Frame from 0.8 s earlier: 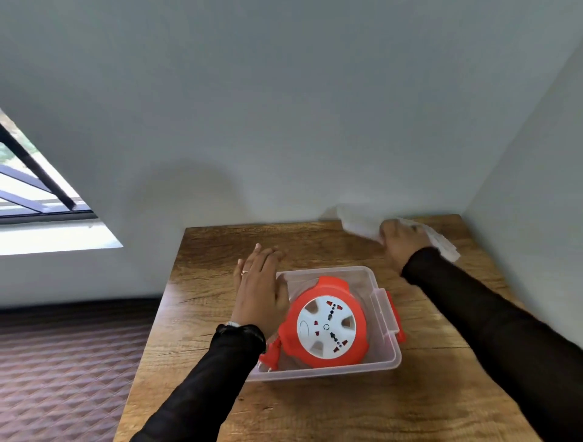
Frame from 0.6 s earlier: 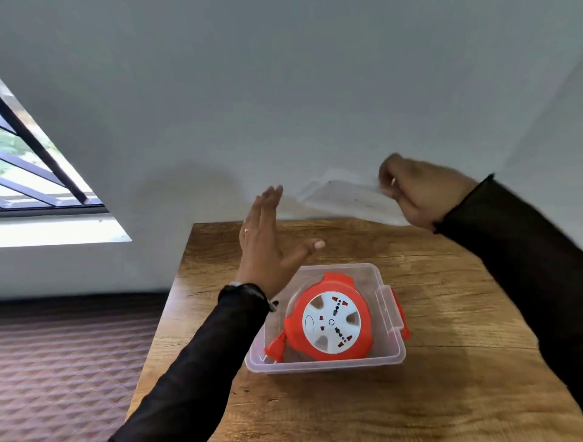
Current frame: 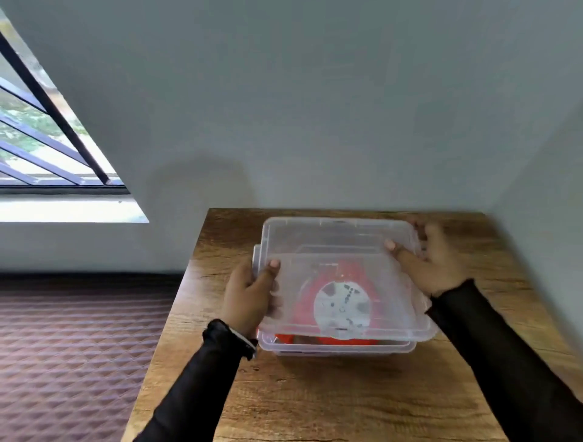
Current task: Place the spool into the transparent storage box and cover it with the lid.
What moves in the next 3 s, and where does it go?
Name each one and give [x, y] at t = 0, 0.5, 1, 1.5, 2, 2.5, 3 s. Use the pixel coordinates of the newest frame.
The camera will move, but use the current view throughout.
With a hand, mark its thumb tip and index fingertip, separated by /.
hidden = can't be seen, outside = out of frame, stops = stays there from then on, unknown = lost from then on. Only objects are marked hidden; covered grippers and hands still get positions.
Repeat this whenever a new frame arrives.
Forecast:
transparent plastic lid: [343, 277] [330, 301] [343, 301] [340, 302] [333, 293] [292, 219] [289, 203]
transparent storage box with red latches: [335, 310] [335, 310] [335, 310] [335, 310] [334, 301] [292, 229] [289, 214]
red and white extension cord spool: [341, 307] [341, 307] [341, 307] [341, 307] [342, 300] [301, 227] [297, 211]
left hand: [273, 259]/[270, 269] [264, 278]/[251, 270] [277, 277]/[271, 271] [286, 281]/[285, 294] [272, 281]/[255, 266] [242, 213]/[236, 206] [244, 193]/[235, 188]
right hand: [387, 240]/[407, 218] [381, 265]/[388, 254] [399, 272]/[399, 257] [394, 271]/[399, 285] [395, 291]/[410, 271] [342, 215]/[348, 201] [339, 198]/[345, 186]

